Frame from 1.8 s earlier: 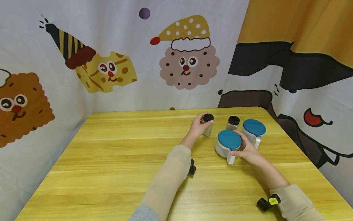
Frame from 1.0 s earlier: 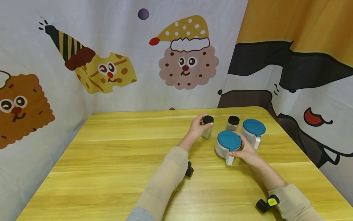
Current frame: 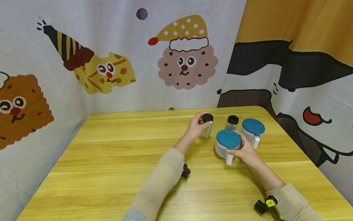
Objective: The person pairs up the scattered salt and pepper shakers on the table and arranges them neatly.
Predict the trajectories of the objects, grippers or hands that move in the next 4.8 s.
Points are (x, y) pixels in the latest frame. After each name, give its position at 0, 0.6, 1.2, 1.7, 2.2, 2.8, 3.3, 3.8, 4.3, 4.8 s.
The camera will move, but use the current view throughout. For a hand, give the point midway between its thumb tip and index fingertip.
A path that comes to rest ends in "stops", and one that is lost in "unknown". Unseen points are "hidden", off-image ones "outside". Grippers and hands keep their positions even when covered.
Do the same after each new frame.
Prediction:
glass shaker with black cap: (207, 125) (202, 125) (199, 126) (194, 127) (190, 127) (185, 127) (181, 128) (177, 130) (172, 131) (167, 133)
white seasoning pot with blue lid: (227, 144) (229, 141) (228, 138) (225, 136) (222, 134) (216, 132) (210, 130) (206, 131) (201, 132) (197, 133)
left hand: (211, 117) (208, 117) (203, 118) (198, 119) (193, 119) (188, 120) (183, 120) (180, 122) (174, 124) (169, 127)
right hand: (232, 140) (233, 137) (232, 134) (228, 132) (225, 131) (219, 129) (213, 127) (209, 128) (204, 129) (200, 130)

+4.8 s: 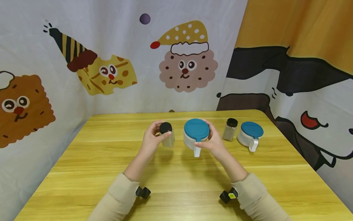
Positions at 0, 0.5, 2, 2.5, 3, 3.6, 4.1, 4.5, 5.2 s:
glass shaker with black cap: (167, 134) (162, 137) (152, 142) (146, 141) (142, 142) (140, 142) (139, 142) stops
white seasoning pot with blue lid: (196, 134) (193, 135) (182, 139) (180, 140) (175, 141) (171, 143) (168, 143) (165, 144) (163, 144)
left hand: (169, 128) (164, 130) (153, 135) (147, 134) (143, 135) (140, 135) (139, 135) (137, 136) (137, 137)
right hand: (200, 131) (196, 132) (185, 136) (182, 137) (178, 138) (173, 139) (170, 140) (167, 140) (165, 140)

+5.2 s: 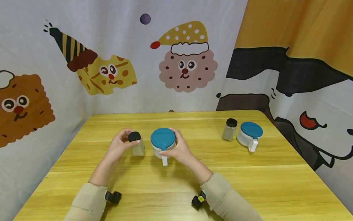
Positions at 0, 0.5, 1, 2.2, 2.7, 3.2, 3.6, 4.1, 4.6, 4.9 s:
right hand: (165, 140) (163, 140) (162, 140) (161, 142) stops

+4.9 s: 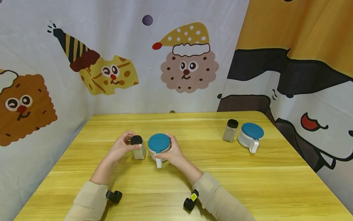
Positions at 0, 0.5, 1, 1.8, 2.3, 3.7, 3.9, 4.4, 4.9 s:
left hand: (139, 141) (139, 141) (140, 142) (140, 142) (140, 138) (139, 133) (139, 133) (140, 130) (143, 129)
right hand: (160, 144) (159, 145) (160, 145) (161, 144) (162, 144) (165, 139) (165, 138) (169, 138) (174, 138)

